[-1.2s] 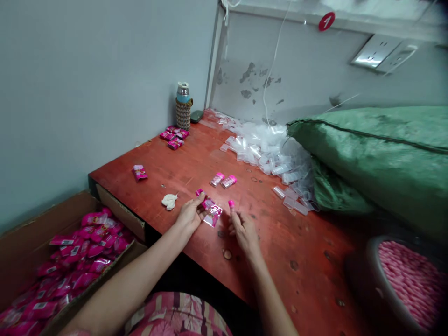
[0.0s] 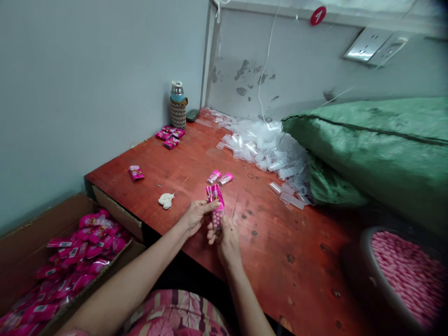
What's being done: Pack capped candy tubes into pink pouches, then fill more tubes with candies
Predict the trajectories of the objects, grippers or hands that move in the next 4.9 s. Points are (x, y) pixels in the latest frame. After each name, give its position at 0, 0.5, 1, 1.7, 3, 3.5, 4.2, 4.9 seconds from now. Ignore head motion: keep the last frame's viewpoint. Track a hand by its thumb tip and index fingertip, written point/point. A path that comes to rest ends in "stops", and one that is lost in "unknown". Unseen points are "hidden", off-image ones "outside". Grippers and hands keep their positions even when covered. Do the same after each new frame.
pink pouch: (214, 196) (206, 198) (141, 206) hidden hidden hidden hidden hidden
pink pouch: (209, 212) (209, 212) (209, 212) (213, 211) (199, 204) (207, 202) (212, 198) (205, 205)
pink-capped candy tube: (225, 178) (225, 178) (225, 178) (225, 178) (225, 198) (215, 217) (215, 215) hidden
left hand: (219, 204)/(218, 212) (212, 206)/(212, 212) (158, 210)/(170, 204) (210, 215)/(213, 209) (197, 198)/(197, 202) (206, 198)/(207, 201) (216, 206)/(216, 213) (208, 215)/(209, 220)
right hand: (224, 217)/(215, 220) (219, 219)/(218, 214) (220, 215)/(219, 216) (221, 212)/(223, 207) (223, 197)/(223, 196) (213, 219)/(213, 217) (214, 219)/(213, 220) (211, 219)/(216, 216)

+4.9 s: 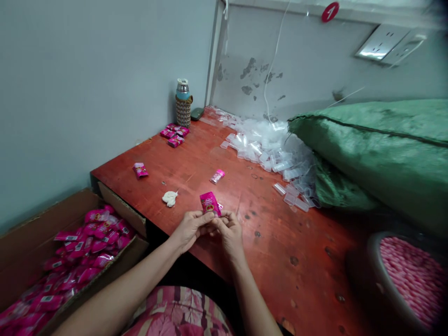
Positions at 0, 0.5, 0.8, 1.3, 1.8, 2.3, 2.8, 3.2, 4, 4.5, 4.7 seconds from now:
pink pouch: hidden (214, 211) (214, 211) (214, 211) (214, 211) (214, 211) (213, 209) (203, 207) (198, 196) (205, 194) (207, 194)
pink-capped candy tube: (218, 175) (218, 175) (218, 175) (218, 175) (218, 175) (218, 175) (218, 175) (217, 176) (209, 211) stops
left hand: (212, 215)/(214, 219) (210, 214)/(210, 203) (213, 213)/(217, 209) (215, 213)/(218, 209) (173, 199)/(173, 192) (211, 211)/(214, 207) (213, 208)/(215, 210) (206, 207)/(204, 212) (197, 192)/(196, 194) (207, 194)/(207, 201) (211, 199)/(210, 200)
right hand: (215, 218)/(220, 216) (227, 211)/(226, 216) (227, 212)/(225, 216) (226, 216)/(224, 220) (222, 217)/(221, 221) (223, 215)/(222, 218) (221, 206)/(223, 199) (218, 174)/(224, 178) (210, 215)/(210, 210) (210, 213)/(209, 215) (211, 215)/(211, 215)

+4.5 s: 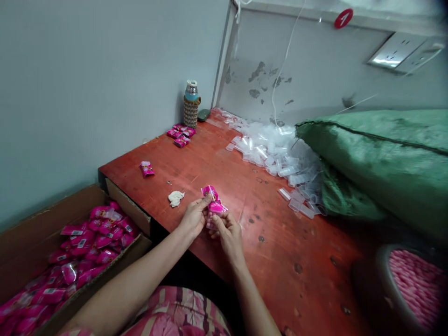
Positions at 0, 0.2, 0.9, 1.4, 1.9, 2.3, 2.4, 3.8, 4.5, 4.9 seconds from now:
pink pouch: (211, 195) (213, 195) (216, 196) (213, 198) (216, 199) (214, 200) (215, 199) (215, 206) (218, 206) (218, 211)
pink-capped candy tube: (216, 213) (217, 214) (217, 216) (216, 217) (219, 217) (217, 220) (217, 219) (217, 227) (221, 222) hidden
left hand: (213, 196)/(213, 203) (218, 201)/(216, 202) (221, 204)/(220, 211) (218, 204)/(218, 211) (221, 207)/(221, 212) (221, 209)/(221, 215) (218, 206)/(220, 214) (223, 217)/(221, 221) (221, 213)/(223, 223) (221, 213)/(219, 222)
right hand: (215, 215)/(215, 216) (216, 217)/(216, 217) (220, 215)/(218, 218) (218, 217)/(217, 217) (220, 218)/(219, 216) (221, 217)/(220, 216) (222, 216)/(220, 216) (223, 223)/(221, 221) (225, 227)/(222, 222) (222, 227)/(223, 225)

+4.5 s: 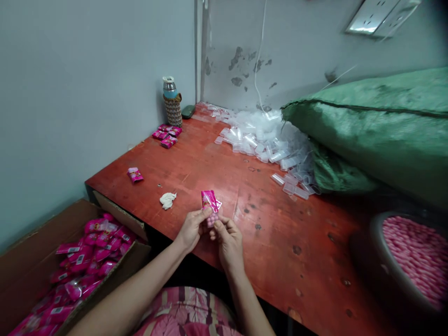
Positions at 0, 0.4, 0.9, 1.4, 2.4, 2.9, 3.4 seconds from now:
pink pouch: (209, 203) (209, 207) (185, 210) hidden hidden hidden hidden
flat pink pouch: (218, 204) (218, 204) (218, 204) (209, 210) (154, 172) (156, 175) (157, 176)
left hand: (210, 209)/(214, 219) (210, 209)/(210, 218) (183, 211)/(185, 214) (114, 228)/(114, 222) (96, 255)/(115, 246) (124, 242)/(117, 244) (57, 326)/(46, 325)
right hand: (216, 222)/(214, 218) (214, 222)/(215, 220) (199, 226)/(202, 222) (216, 204)/(219, 202) (152, 165)/(160, 161) (161, 176)/(164, 172) (164, 179)/(166, 175)

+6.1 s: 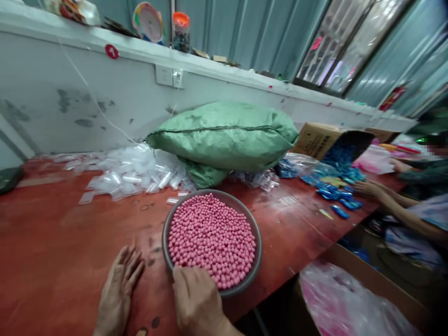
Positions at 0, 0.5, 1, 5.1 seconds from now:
gray bowl of pink candies: (212, 241) (164, 264) (166, 262) hidden
large clear plastic bag of pink caps: (350, 303) (350, 303) hidden outside
left hand: (123, 262)/(127, 246) (114, 259)/(113, 245) (113, 258)/(111, 245) outside
right hand: (181, 284)/(174, 279) (130, 316)/(126, 312) (198, 191)/(193, 188) unknown

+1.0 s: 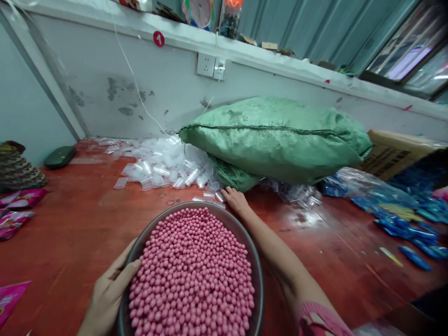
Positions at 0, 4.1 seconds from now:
left hand: (142, 259)/(140, 241) outside

